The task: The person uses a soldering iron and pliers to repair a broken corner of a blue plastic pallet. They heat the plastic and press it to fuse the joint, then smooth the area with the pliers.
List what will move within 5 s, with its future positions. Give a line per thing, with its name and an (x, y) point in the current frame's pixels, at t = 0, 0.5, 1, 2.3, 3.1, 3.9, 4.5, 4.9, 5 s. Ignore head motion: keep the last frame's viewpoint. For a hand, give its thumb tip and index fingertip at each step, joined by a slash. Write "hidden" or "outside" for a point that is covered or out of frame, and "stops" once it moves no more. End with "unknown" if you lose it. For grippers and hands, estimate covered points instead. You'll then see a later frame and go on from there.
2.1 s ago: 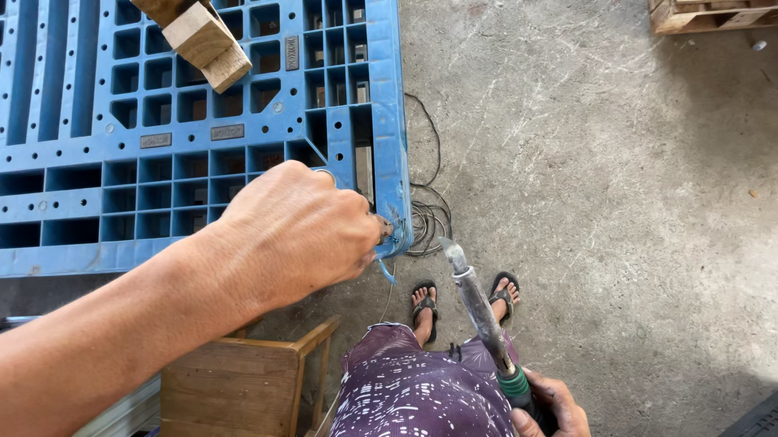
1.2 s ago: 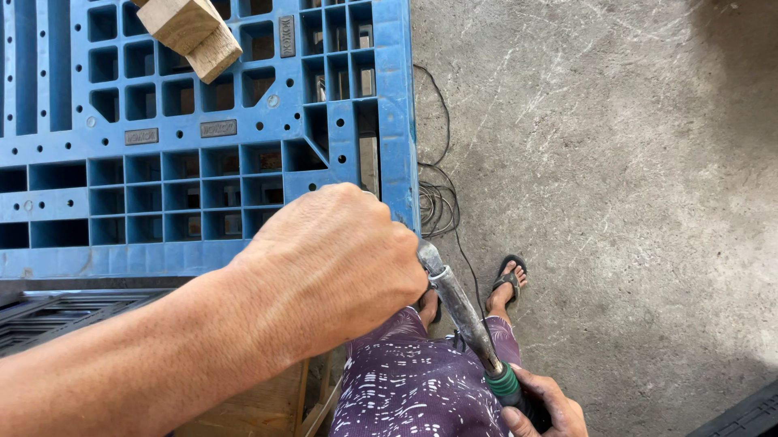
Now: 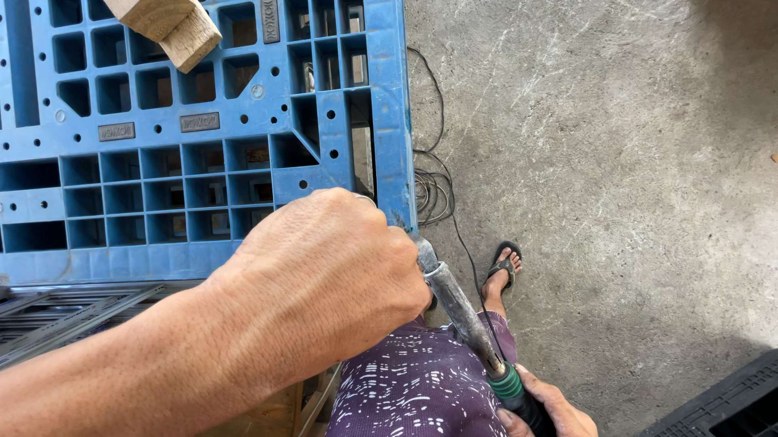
soldering iron with green and black handle: (477, 339) (476, 335) (474, 333) (485, 343) (477, 348) (486, 353) (485, 347) stops
left hand: (381, 298)/(360, 299) (378, 300)/(351, 305) (377, 300)/(351, 295) (374, 309)/(364, 312) (376, 313)/(369, 313) (381, 314)/(381, 315) (366, 313)/(364, 310) (380, 311)/(377, 308) (378, 310)/(375, 311)
right hand: (505, 402)/(522, 371) (504, 399)/(520, 369) (502, 398)/(517, 367) (505, 401)/(527, 373) (499, 412)/(513, 387) (507, 409)/(519, 376) (502, 408)/(516, 372) stops

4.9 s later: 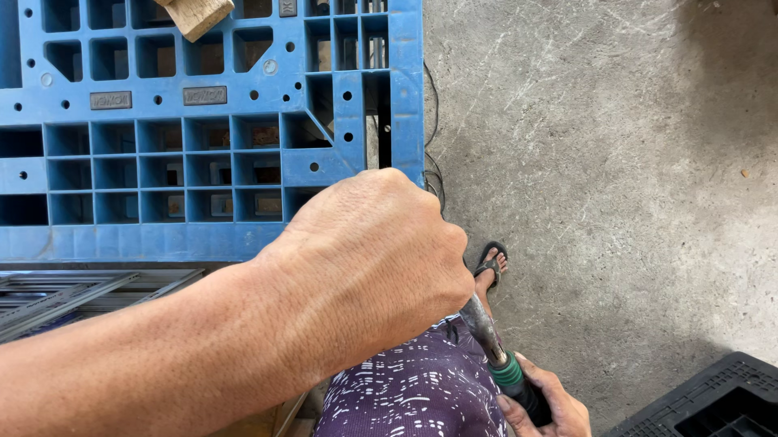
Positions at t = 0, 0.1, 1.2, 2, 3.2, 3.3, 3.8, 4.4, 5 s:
left hand: (401, 297)/(397, 295) (400, 297)/(395, 298) (403, 293)/(411, 293) (391, 297)/(391, 296) (401, 305)/(396, 304) (398, 307)/(390, 303) (398, 307)/(393, 304) (387, 313)/(388, 302) (388, 314)/(415, 319)
right hand: (500, 394)/(519, 360) (498, 396)/(515, 361) (504, 402)/(520, 368) (508, 402)/(527, 370) (505, 409)/(520, 373) stops

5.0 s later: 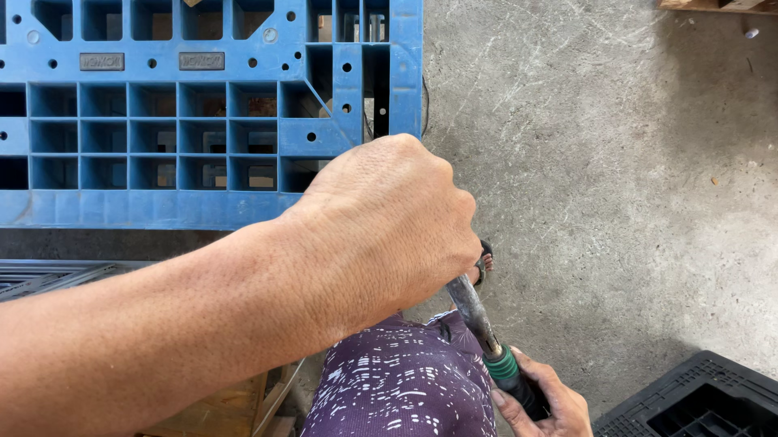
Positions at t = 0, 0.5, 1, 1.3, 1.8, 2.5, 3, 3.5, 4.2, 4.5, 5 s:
soldering iron with green and black handle: (481, 328) (487, 332) (491, 322) (541, 293) (625, 153) (517, 19) (464, 10) (466, 24) (464, 37) (463, 37) (471, 21)
yellow-handled pliers: hidden hidden hidden (400, 193) (476, 290) (479, 228) (493, 213) (491, 207) (498, 211) stops
left hand: (387, 273)/(414, 279) (391, 277)/(407, 275) (383, 259)/(390, 251) (352, 233)/(333, 237) (489, 317)/(488, 309) (515, 240)/(495, 239) (532, 210)/(514, 203) (521, 201)/(504, 192) (532, 204)/(524, 198) (534, 206)/(525, 200) (536, 204)/(532, 201)
right hand: (497, 391)/(513, 356) (504, 394)/(522, 358) (510, 385)/(527, 350) (552, 365)/(567, 328) (635, 220)/(642, 189) (576, 74)/(561, 32) (534, 11)/outside (535, 11)/outside (530, 13)/outside (530, 10)/outside outside

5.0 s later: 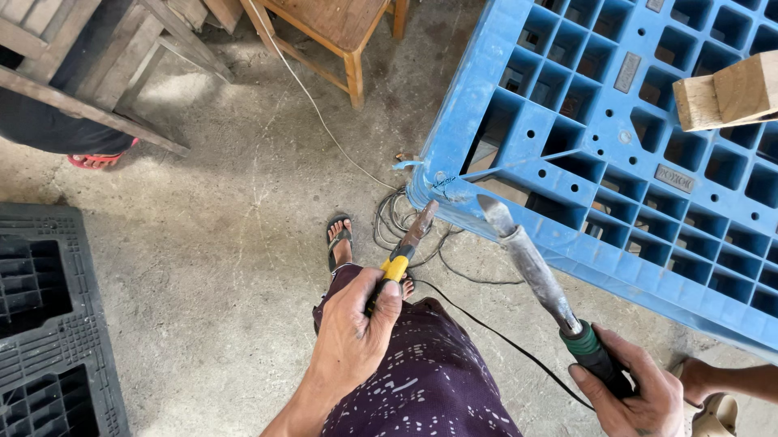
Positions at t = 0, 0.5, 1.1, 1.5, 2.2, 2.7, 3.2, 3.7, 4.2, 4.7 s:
soldering iron with green and black handle: (556, 303) (573, 307) (573, 306) (568, 300) (595, 264) (605, 211) (606, 191) (677, 149) (655, 113) (651, 130)
yellow-handled pliers: (399, 260) (421, 288) (403, 259) (403, 256) (415, 263) (438, 270) (442, 267) stops
left hand: (399, 285)/(394, 290) (413, 301)/(402, 315) (396, 283)/(403, 291) (398, 282)/(400, 289) (408, 289)/(413, 293) (439, 293)/(445, 292) (445, 292)/(452, 285) (442, 291)/(447, 287) stops
right hand: (575, 364)/(599, 328) (604, 373)/(629, 338) (596, 373)/(618, 337) (596, 367)/(615, 331) (650, 329)/(638, 269) (695, 262)/(662, 204) (694, 240)/(661, 185) outside/(754, 128) outside/(740, 71) (763, 144)/(712, 86)

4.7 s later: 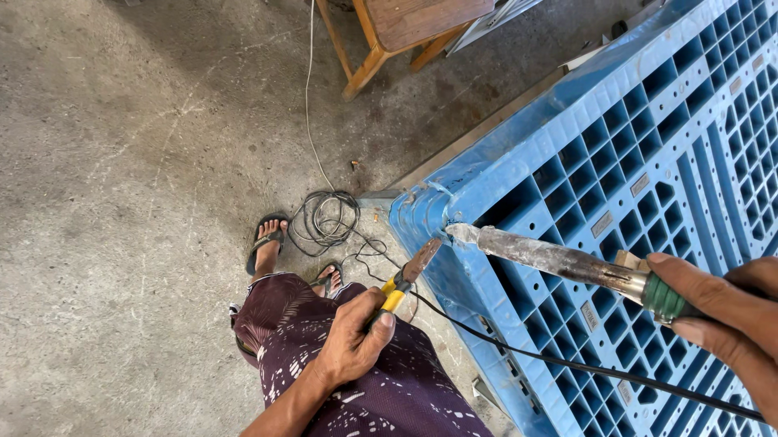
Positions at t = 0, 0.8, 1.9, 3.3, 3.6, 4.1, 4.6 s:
soldering iron with green and black handle: (608, 277) (602, 279) (611, 270) (617, 236) (609, 221) (609, 205) (607, 211)
right hand: (672, 328)/(660, 272) (660, 329)/(664, 272) (676, 317)/(668, 266) (662, 281)/(657, 257) (671, 265)/(640, 227) (655, 227)/(657, 203) (651, 245)/(649, 202)

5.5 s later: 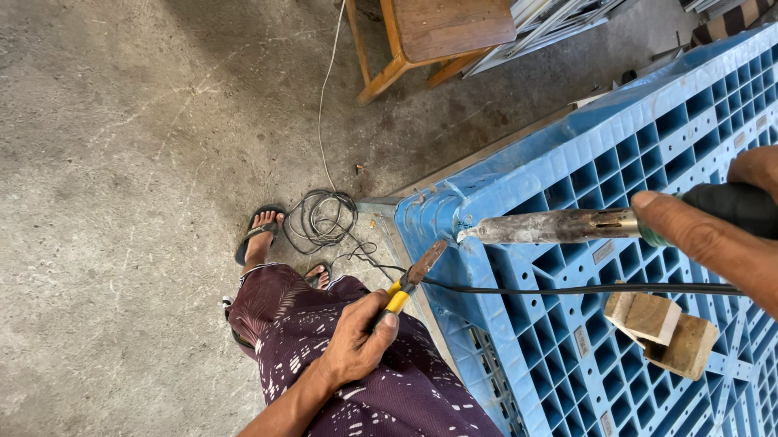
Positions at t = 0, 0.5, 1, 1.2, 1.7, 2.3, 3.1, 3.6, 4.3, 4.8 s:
soldering iron with green and black handle: (610, 225) (614, 227) (621, 238) (618, 236) (617, 233) (616, 229) (612, 233) (613, 235) (615, 244) (599, 279)
left hand: (394, 316)/(391, 320) (393, 314)/(390, 316) (391, 313)/(386, 317) (392, 314)/(386, 316) (391, 314)/(384, 316) (392, 314)/(388, 315) (393, 313)/(388, 313) (393, 311)/(385, 315) (397, 304)/(380, 312) (407, 301)/(383, 318)
right hand: (653, 242)/(661, 212) (691, 262)/(652, 210) (693, 263)/(667, 218) (689, 264)/(661, 220) (694, 259)/(666, 216) (667, 223)/(677, 233) (691, 259)/(660, 214) (688, 266)/(666, 217) (681, 294)/(676, 236) (640, 350)/(649, 314)

